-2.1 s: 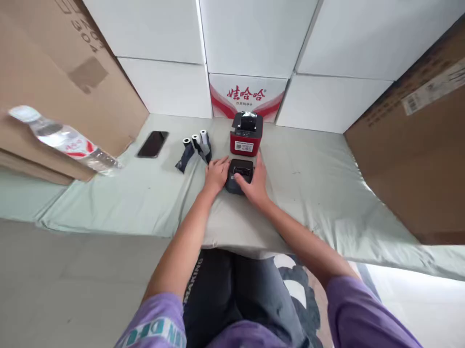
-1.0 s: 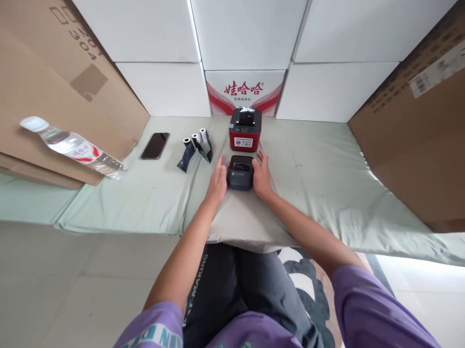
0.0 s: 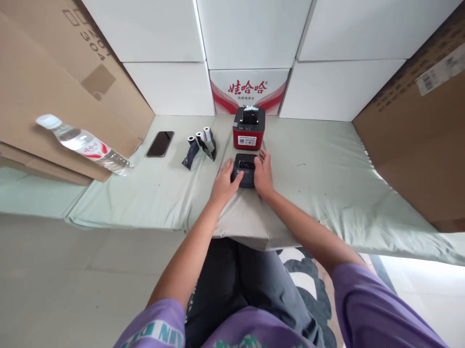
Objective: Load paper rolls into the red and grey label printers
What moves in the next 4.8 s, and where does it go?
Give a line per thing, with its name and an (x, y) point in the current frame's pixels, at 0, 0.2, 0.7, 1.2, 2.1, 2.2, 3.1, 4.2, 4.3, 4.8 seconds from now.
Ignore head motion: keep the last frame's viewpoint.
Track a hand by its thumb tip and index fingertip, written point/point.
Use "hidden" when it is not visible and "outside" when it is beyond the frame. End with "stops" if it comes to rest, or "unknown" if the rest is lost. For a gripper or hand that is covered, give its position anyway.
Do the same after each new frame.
left hand: (242, 171)/(237, 160) (242, 171)/(239, 161) (239, 169)/(238, 161) (232, 166)/(237, 165) (229, 167)/(235, 165) (229, 168)/(236, 165) (229, 173)/(237, 163) stops
right hand: (256, 155)/(260, 149) (256, 155)/(261, 148) (256, 155)/(259, 148) (257, 155)/(258, 149) (256, 159)/(253, 155) (256, 163)/(252, 155) (256, 169)/(249, 151) stops

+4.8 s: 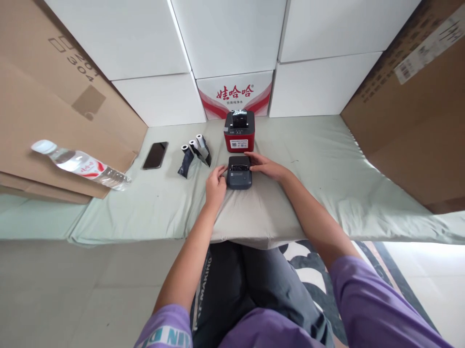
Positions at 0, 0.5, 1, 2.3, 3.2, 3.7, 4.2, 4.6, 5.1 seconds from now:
thin dark paper roll: hidden hidden (239, 165) (224, 151) (191, 158) (176, 162) stops
paper roll with dark tail: (187, 155) (187, 155) (187, 155) (187, 155) (187, 155) (189, 150) (244, 149) (248, 156) (250, 152)
left hand: (222, 178)/(225, 166) (223, 178)/(229, 167) (226, 175)/(234, 171) (225, 156)/(223, 151) unknown
right hand: (249, 169)/(241, 153) (249, 150)/(254, 159) (249, 155)/(246, 153) (251, 158)/(247, 149) stops

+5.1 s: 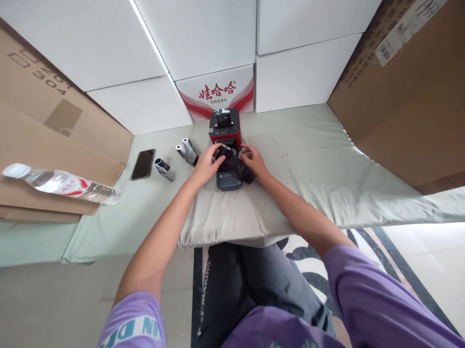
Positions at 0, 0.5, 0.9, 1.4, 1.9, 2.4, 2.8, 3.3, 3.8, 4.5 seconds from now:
small grey label printer: (229, 176) (229, 174) (230, 176) (229, 173) (230, 174) (229, 174) (230, 174) (230, 173) (230, 174) (255, 149)
left hand: (225, 158)/(224, 146) (223, 164)/(212, 161) (227, 166)/(221, 165) (219, 164)/(223, 171) (216, 163)/(214, 159) (224, 166)/(222, 155) (211, 172)/(219, 166) (210, 174)/(218, 169) (213, 173)/(219, 169) (222, 174)/(226, 174)
right hand: (240, 156)/(239, 147) (240, 155)/(239, 146) (240, 154)/(239, 146) (237, 156)/(237, 142) (235, 158)/(232, 147) (232, 165)/(228, 153) (234, 164)/(231, 152) (234, 164)/(231, 152) (231, 180)/(233, 158) (242, 160)/(271, 136)

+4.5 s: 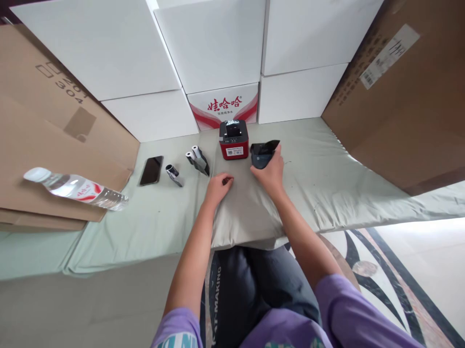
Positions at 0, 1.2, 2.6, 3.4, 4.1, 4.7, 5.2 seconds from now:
small grey label printer: (262, 157) (268, 147) stops
red and black label printer: (234, 140) (234, 141) (239, 165) stops
paper roll with long dark printed tail: hidden hidden hidden (238, 158) (239, 156) (221, 145) (182, 162)
right hand: (250, 167)/(277, 145) (232, 152)/(243, 139) (257, 155)/(251, 150) stops

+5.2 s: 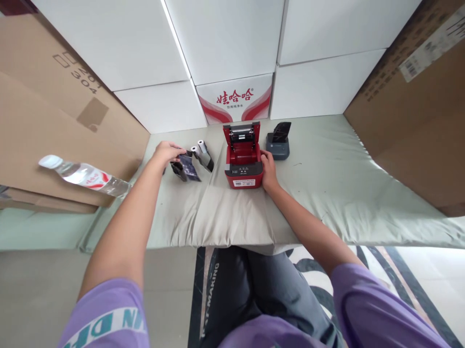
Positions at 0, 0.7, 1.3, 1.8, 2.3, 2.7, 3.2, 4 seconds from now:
white paper roll: (196, 154) (195, 150) (228, 129) (244, 155) (243, 154) (243, 160) (244, 158) hidden
left hand: (190, 153)/(183, 151) (198, 154)/(197, 150) (224, 133)/(221, 131) (237, 158)/(241, 153) (238, 158)/(240, 153) (238, 159)/(243, 160) (235, 137)/(234, 126) (236, 164)/(239, 162)

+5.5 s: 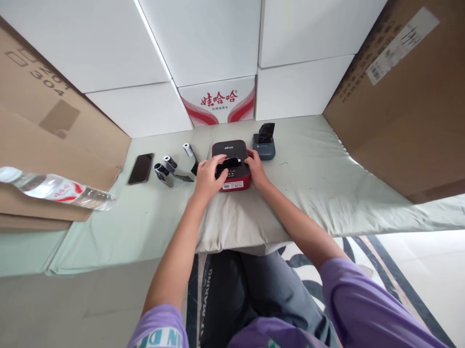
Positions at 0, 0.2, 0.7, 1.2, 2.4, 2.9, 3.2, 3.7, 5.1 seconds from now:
small grey label printer: (264, 147) (264, 147) (264, 147) (264, 147) (264, 147) (264, 147) (261, 147) (231, 165) (224, 183)
red and black label printer: (232, 165) (232, 165) (229, 166) (229, 166) (221, 136) stops
left hand: (226, 170)/(227, 157) (225, 170)/(219, 155) (218, 171)/(215, 157) (219, 172)/(215, 158) (213, 140)/(216, 134) (217, 146)/(213, 142) (224, 167)/(223, 166) (212, 163)/(213, 166) (210, 195)/(215, 180)
right hand: (243, 157)/(245, 150) (244, 158)/(245, 153) (233, 187)/(235, 153) unknown

